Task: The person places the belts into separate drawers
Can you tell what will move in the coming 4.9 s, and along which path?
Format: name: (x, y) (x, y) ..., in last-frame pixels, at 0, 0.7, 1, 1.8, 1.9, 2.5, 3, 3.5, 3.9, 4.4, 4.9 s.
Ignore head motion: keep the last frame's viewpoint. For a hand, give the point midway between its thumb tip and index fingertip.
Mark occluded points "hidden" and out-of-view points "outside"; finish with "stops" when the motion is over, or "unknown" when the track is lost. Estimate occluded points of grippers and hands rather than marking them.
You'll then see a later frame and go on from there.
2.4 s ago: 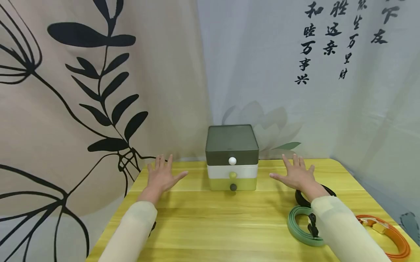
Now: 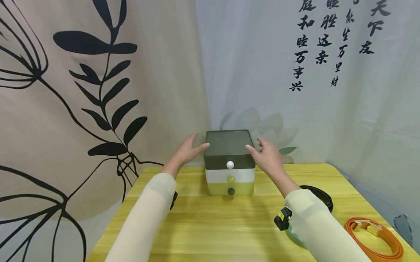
left hand: (199, 137) (202, 140) (202, 141) (204, 146) stops
right hand: (248, 142) (237, 153) (234, 157) (228, 165) (228, 165) (227, 165) (226, 164) (225, 164) (226, 165) (226, 168) (227, 172)

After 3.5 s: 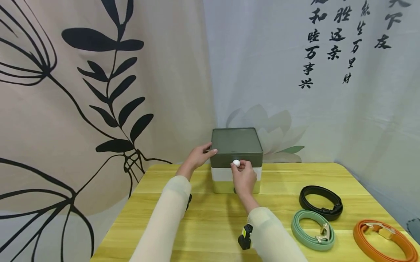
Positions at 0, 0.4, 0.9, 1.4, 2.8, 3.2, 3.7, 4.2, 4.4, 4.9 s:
dark green drawer with white knob: (236, 159) (237, 161) (237, 163) (238, 166) (239, 173) (239, 176) stops
right hand: (231, 163) (232, 164) (232, 167) (233, 171) (234, 181) (234, 183) (234, 185) (234, 186) (233, 186) (238, 186)

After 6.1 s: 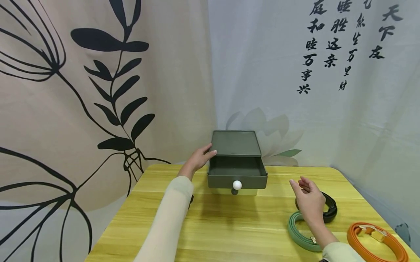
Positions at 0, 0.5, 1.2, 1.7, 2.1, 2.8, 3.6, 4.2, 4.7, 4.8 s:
right hand: (292, 178) (307, 184) (317, 192) (319, 197) (319, 202) (318, 204) (317, 202) (316, 203) (313, 204) (312, 206)

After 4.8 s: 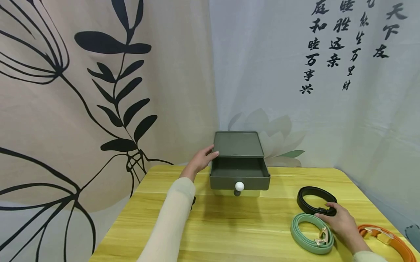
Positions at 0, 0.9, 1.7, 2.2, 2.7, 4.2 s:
coiled black belt: (317, 201) (313, 197) (304, 179) (300, 169) (295, 162) (260, 156)
right hand: (315, 208) (311, 204) (303, 188) (300, 178) (296, 170) (264, 162)

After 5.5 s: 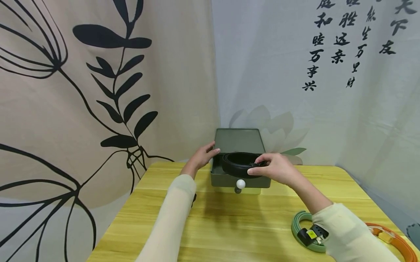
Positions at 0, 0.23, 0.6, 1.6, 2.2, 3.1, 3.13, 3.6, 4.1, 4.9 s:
right hand: (248, 167) (246, 167) (245, 167) (243, 166) (242, 164) (243, 164) (243, 164) (243, 163) (242, 159) (242, 173)

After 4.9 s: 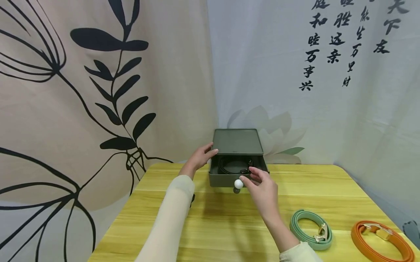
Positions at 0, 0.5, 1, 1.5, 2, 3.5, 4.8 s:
dark green drawer with white knob: (239, 177) (239, 177) (239, 176) (238, 176) (238, 173) (237, 165) (237, 162)
right hand: (240, 173) (236, 183) (233, 185) (233, 183) (232, 179) (232, 169) (232, 165)

